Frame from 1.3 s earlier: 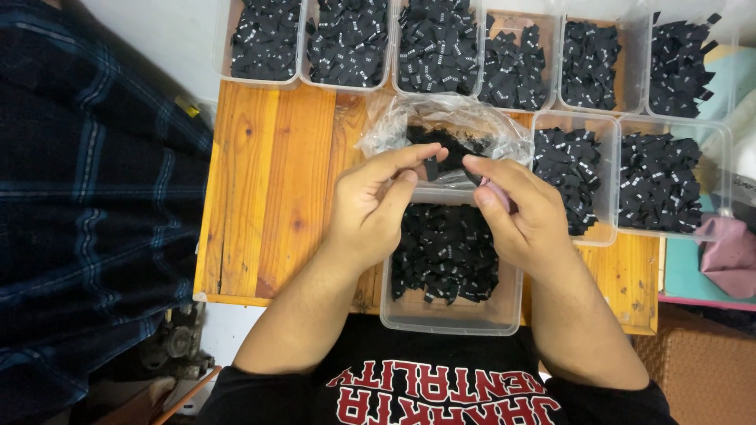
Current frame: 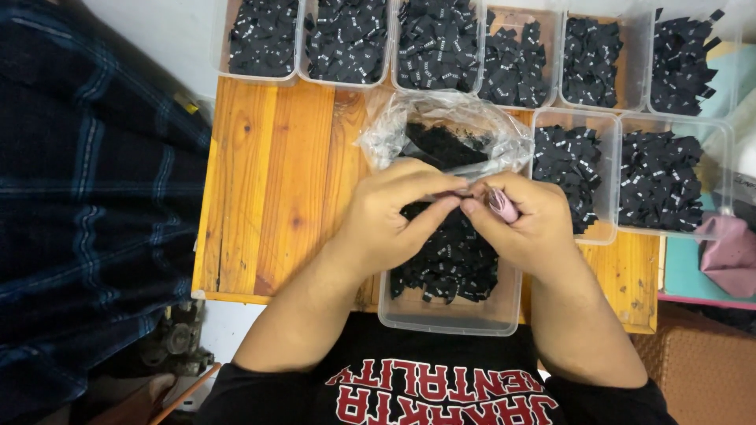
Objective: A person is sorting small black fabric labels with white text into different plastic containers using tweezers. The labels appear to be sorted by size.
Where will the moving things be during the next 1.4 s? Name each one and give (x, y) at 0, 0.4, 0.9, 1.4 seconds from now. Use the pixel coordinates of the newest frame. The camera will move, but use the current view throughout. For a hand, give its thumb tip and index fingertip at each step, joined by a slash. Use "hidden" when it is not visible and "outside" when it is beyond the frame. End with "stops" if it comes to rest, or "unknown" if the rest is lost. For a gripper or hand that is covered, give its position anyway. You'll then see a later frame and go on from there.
pink-handled tweezers: (501, 203) (516, 196) (504, 203) (503, 202)
right hand: (467, 199)/(472, 196) (479, 194)/(480, 182) (469, 194)/(469, 193) (475, 192)/(472, 194)

